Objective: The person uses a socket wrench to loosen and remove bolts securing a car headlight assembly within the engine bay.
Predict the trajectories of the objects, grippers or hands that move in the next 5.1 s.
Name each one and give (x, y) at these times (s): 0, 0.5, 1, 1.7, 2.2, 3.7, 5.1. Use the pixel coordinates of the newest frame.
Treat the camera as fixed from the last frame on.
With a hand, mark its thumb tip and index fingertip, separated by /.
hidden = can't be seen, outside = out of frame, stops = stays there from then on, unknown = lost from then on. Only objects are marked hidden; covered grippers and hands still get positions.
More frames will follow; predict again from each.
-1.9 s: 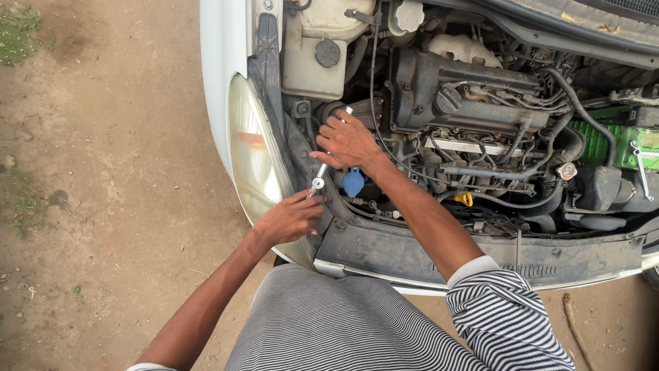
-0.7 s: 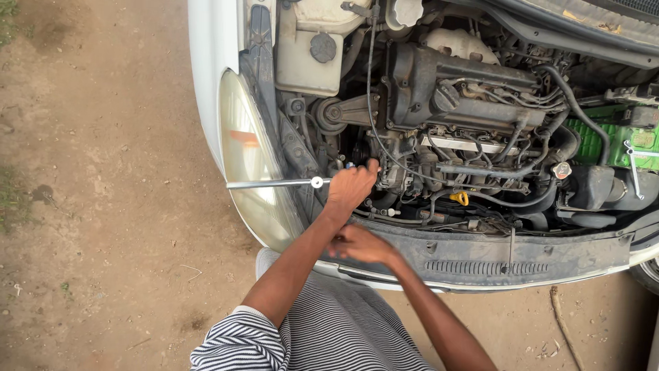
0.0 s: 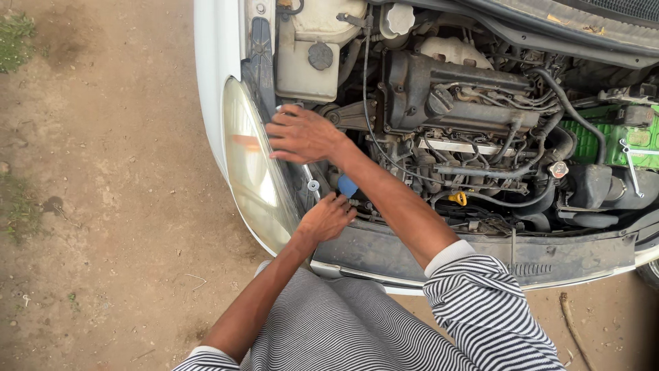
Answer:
left hand: (343, 219)/(342, 214) (296, 128)/(295, 106) (366, 141)/(350, 142) (362, 207)/(358, 203) (321, 221)/(335, 212) (363, 183)/(359, 178) (277, 180)/(279, 156)
right hand: (273, 158)/(279, 146) (334, 189)/(333, 217) (287, 214)/(272, 224) (262, 192)/(244, 164) (300, 153)/(320, 145) (362, 206)/(362, 204) (342, 161)/(357, 182)

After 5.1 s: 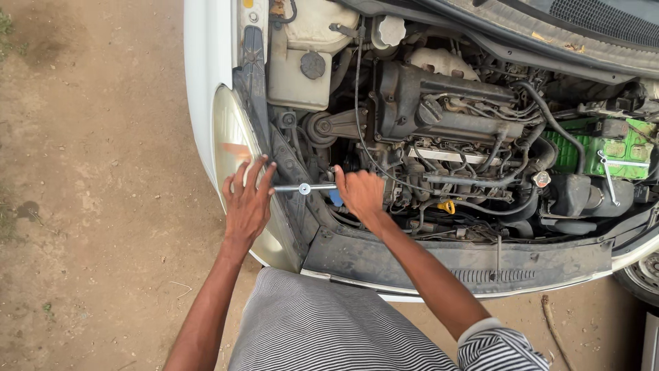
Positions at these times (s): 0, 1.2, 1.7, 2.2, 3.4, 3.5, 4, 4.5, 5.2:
chrome T-handle socket wrench: (304, 189) (298, 192) (305, 190) (310, 183) (303, 185) (302, 188) (327, 205) (318, 183) (315, 184)
left hand: (272, 190)/(274, 166) (352, 199)/(351, 186) (352, 223)/(350, 210) (315, 235)/(318, 226) (326, 155)/(327, 144) (317, 163)/(304, 161) (325, 219)/(311, 233) (321, 198)/(315, 225) (311, 190)/(292, 201)
right hand: (337, 170)/(351, 190) (332, 271)/(332, 273) (265, 174)/(246, 151) (309, 148)/(315, 138) (312, 206)/(308, 235) (317, 204)/(322, 234) (336, 203)/(340, 194) (324, 180)/(321, 175) (324, 184)/(325, 177)

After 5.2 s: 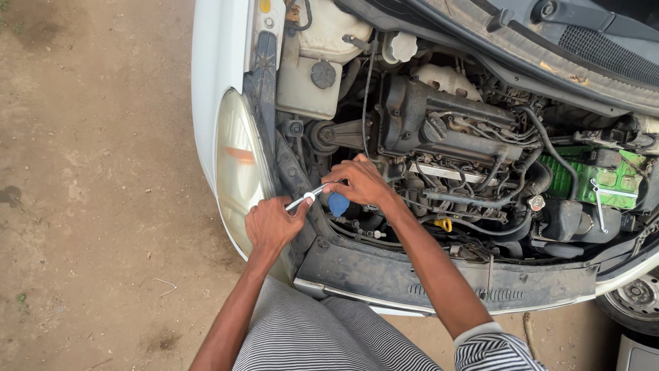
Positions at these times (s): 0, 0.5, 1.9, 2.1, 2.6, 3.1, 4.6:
chrome T-handle socket wrench: (315, 193) (312, 197) (309, 189) (299, 188) (299, 198) (298, 201) (297, 193)
left hand: (312, 199)/(291, 208) (308, 211)/(292, 228) (308, 216)/(299, 210) (288, 217)/(284, 207) (271, 198)/(287, 185) (323, 189)/(332, 150) (279, 198)/(285, 169)
right hand: (325, 193)/(325, 186) (321, 197)/(319, 190) (315, 186)/(311, 178) (307, 185)/(306, 176) (315, 210)/(311, 211) (290, 216)/(278, 215) (311, 198)/(325, 200)

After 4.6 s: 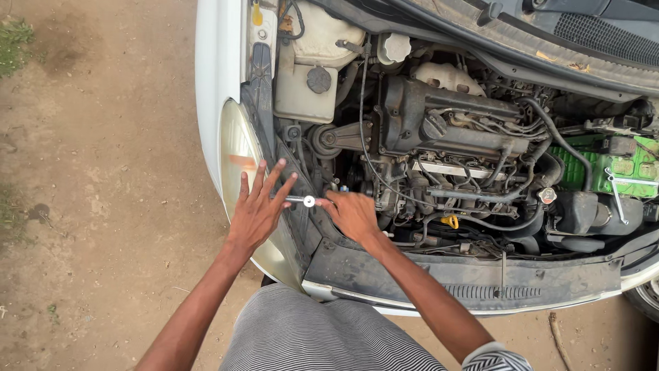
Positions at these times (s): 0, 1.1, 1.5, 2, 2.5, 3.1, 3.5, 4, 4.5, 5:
chrome T-handle socket wrench: (305, 200) (300, 199) (289, 201) (312, 197) (312, 195) (314, 221) (324, 195) (305, 202) (299, 202) (307, 193)
left hand: (287, 205)/(292, 177) (325, 243)/(334, 247) (293, 248)/(290, 250) (296, 238)/(314, 223) (318, 162)/(317, 134) (371, 172)/(361, 184) (316, 145)/(329, 163) (245, 186)/(258, 184) (267, 171)/(254, 167) (320, 175)/(321, 154)
right hand: (319, 205)/(333, 206) (274, 222)/(264, 210) (272, 195)/(281, 182) (316, 180)/(334, 180) (321, 220)/(310, 244) (310, 227)/(291, 223) (332, 212)/(320, 225) (310, 202)/(319, 211) (306, 204)/(310, 221) (298, 211)/(293, 212)

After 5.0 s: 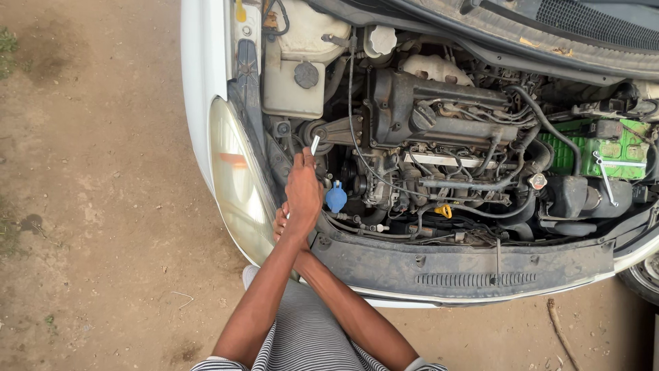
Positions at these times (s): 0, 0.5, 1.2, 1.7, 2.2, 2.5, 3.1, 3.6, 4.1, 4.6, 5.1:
chrome T-handle socket wrench: (297, 194) (297, 202) (290, 195) (295, 195) (300, 192) (302, 192) (308, 187) (304, 194) (317, 233) (325, 224) (312, 195)
left hand: (309, 175)/(308, 155) (332, 190)/(334, 168) (346, 212)/(342, 201) (338, 237)/(325, 227) (335, 240)/(320, 228) (337, 241)/(329, 235) (288, 250)/(282, 238) (337, 252)/(343, 242) (301, 247)/(295, 258) (306, 246)/(306, 266) (302, 224)/(312, 241)
right hand: (289, 212)/(284, 214) (335, 200)/(341, 204) (270, 199)/(281, 199) (280, 185)/(286, 192) (286, 177)/(287, 189) (277, 175)/(299, 192) (310, 161)/(306, 183) (294, 169)/(301, 188) (302, 272)/(313, 254) (329, 240)/(333, 213) (313, 205)/(316, 190)

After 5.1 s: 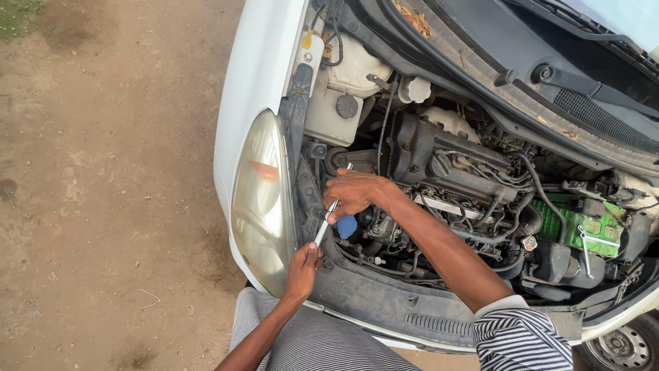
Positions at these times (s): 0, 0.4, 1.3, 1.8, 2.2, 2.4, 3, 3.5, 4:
left hand: (313, 242)/(318, 260) (314, 241)/(310, 262) (304, 239)/(289, 250) (320, 241)/(318, 261) (317, 240)/(317, 261) (314, 239)/(311, 260) (304, 229)/(291, 243) (322, 244)/(323, 264) (323, 243)/(326, 263)
right hand: (332, 225)/(333, 211) (329, 228)/(333, 211) (321, 234)/(328, 218) (332, 227)/(335, 210) (328, 226)/(331, 210) (328, 225)/(330, 208) (326, 228)/(334, 217) (333, 226)/(329, 209) (331, 225)/(327, 210)

